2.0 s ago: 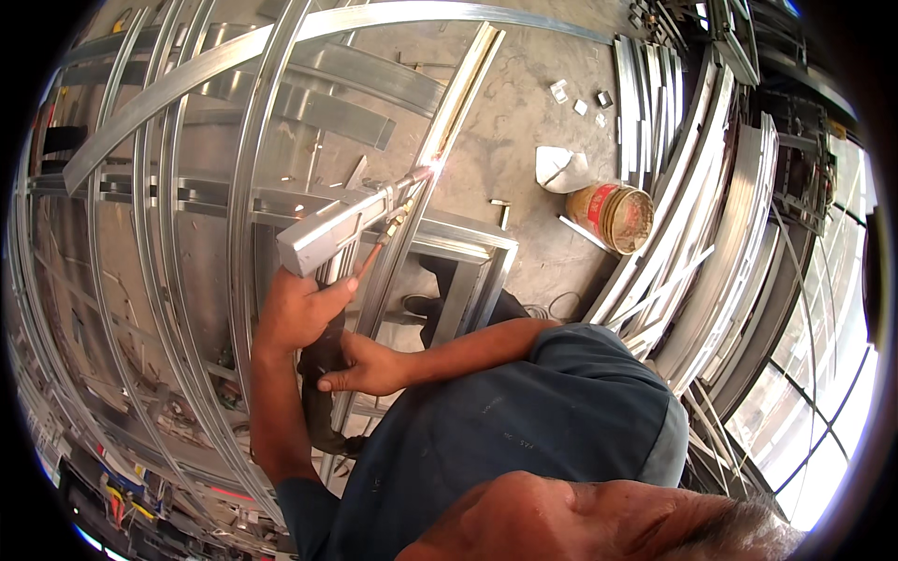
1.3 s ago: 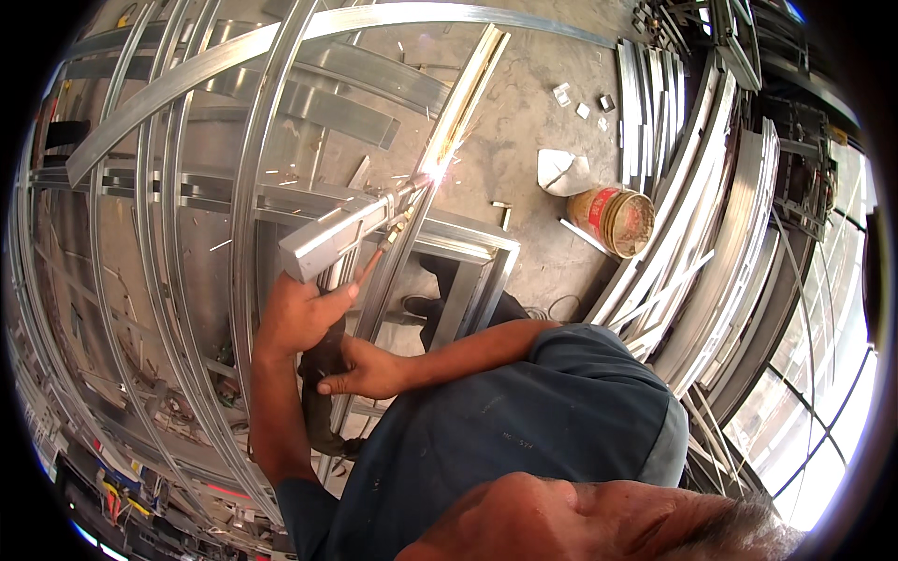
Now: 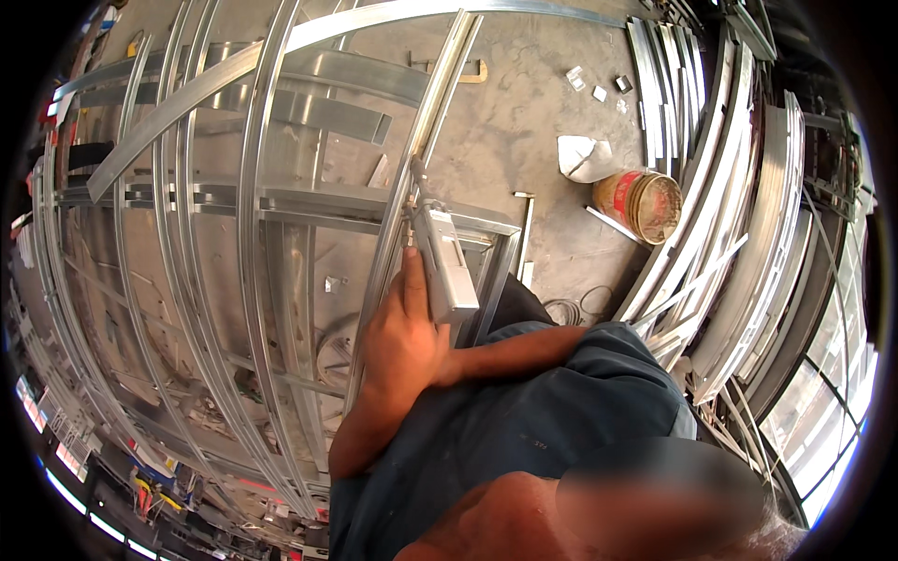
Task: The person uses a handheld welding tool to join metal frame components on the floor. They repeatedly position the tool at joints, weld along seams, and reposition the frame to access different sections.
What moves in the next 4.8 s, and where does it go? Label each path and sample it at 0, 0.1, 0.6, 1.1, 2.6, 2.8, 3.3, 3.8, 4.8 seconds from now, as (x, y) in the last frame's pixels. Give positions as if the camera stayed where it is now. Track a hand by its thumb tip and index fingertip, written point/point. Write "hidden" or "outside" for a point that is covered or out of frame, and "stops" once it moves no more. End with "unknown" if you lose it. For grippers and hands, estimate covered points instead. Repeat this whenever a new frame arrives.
handheld silver welding gun: (442, 255) (444, 252) (452, 249) (451, 247) (453, 276) (453, 265) (459, 261) (448, 308) (409, 462)
left hand: (442, 306)/(412, 247) (442, 304)/(412, 244) (448, 299)/(420, 239) (448, 305)/(416, 236) (450, 336)/(418, 273) (450, 325)/(417, 261) (457, 316)/(425, 256) (452, 360)/(414, 311) (433, 466)/(404, 469)
right hand: (403, 395)/(379, 374) (407, 393)/(383, 371) (403, 383)/(382, 365) (403, 385)/(381, 364) (420, 400)/(400, 395) (423, 398)/(401, 386) (423, 395)/(399, 379) (432, 426)/(403, 413) (410, 384)/(403, 380)

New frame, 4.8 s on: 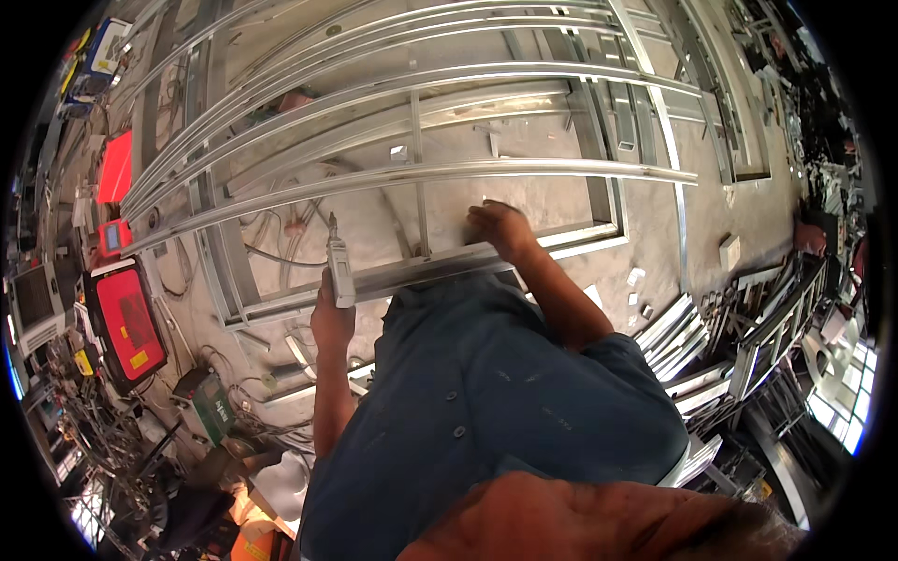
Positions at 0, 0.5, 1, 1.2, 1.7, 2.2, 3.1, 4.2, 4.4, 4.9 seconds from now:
handheld silver welding gun: (340, 269) (330, 256) (324, 270) (328, 274) (323, 275) (325, 274) (330, 264) (352, 332) (333, 346) (366, 303)
long silver metal rail: (414, 174) (415, 176) (387, 124) (373, 83) stops
long silver metal rail: (253, 7) (253, 7) (253, 7) (253, 7) outside outside (199, 66) (370, 212) (401, 219) (437, 221)
left hand: (346, 301)/(326, 268) (339, 288)/(312, 265) (335, 289)/(312, 273) (340, 290)/(316, 276) (338, 285)/(310, 274) (336, 283)/(310, 274) (354, 291)/(318, 270) (362, 351)/(336, 329) (343, 368)/(320, 345) (384, 335)/(354, 300)
right hand: (480, 218)/(474, 212) (382, 190)/(379, 187) (371, 115)/(373, 98) (403, 56)/(403, 43) outside outside (282, 3)/outside (470, 192)/(459, 183) (475, 207)/(469, 201) (466, 216)/(466, 204)

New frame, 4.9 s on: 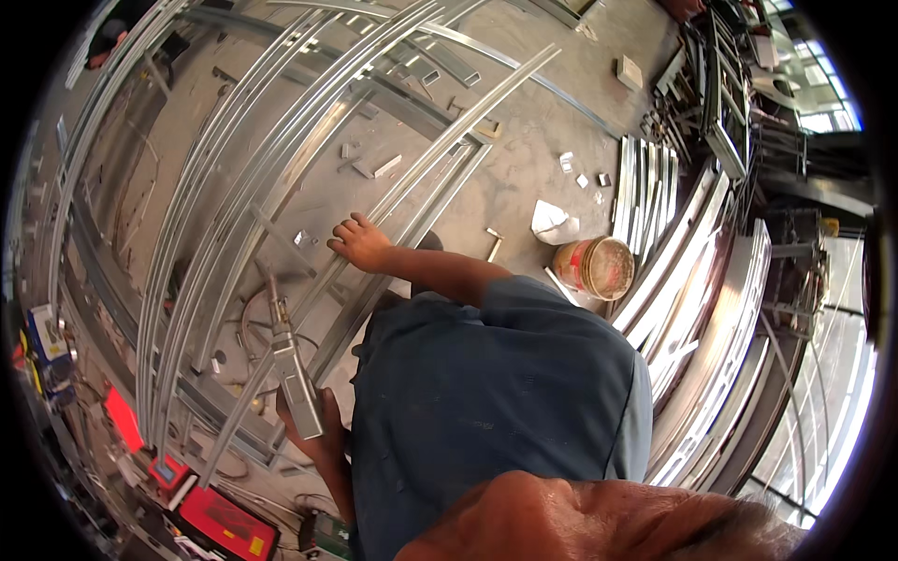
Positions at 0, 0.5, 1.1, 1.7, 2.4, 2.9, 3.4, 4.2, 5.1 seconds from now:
handheld silver welding gun: (295, 379) (393, 148) (509, 57) (502, 73) (504, 73) (504, 76) stops
long silver metal rail: (328, 275) (342, 237) (432, 119) stops
left hand: (325, 392)/(287, 383) (414, 185)/(382, 148) (504, 77)/(500, 46) (496, 86)/(496, 64) (499, 86)/(499, 65) (500, 89)/(498, 67) stops
right hand: (345, 252)/(337, 244) (363, 233)/(348, 215) (416, 169)/(390, 157) (430, 136)/(410, 137) (416, 159)/(398, 153) (426, 148)/(406, 146) (429, 147)/(407, 141) (423, 155)/(405, 146) (429, 156)/(409, 146)

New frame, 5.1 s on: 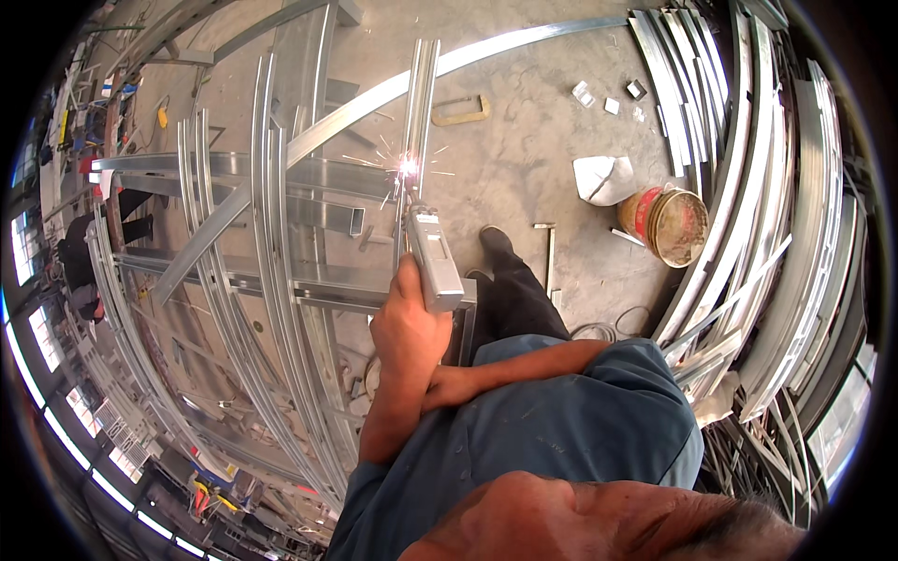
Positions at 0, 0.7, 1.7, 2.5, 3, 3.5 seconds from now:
handheld silver welding gun: (432, 254) (330, 258) (336, 219) (342, 227) (340, 230) (341, 235)
left hand: (442, 290)/(408, 253) (362, 298)/(343, 257) (350, 260)/(351, 229) (353, 268)/(355, 238) (350, 271)/(354, 236) (352, 275)/(354, 241)
right hand: (417, 414)/(395, 405) (378, 416)/(375, 391) (336, 384)/(339, 360) (339, 387)/(345, 370) stops

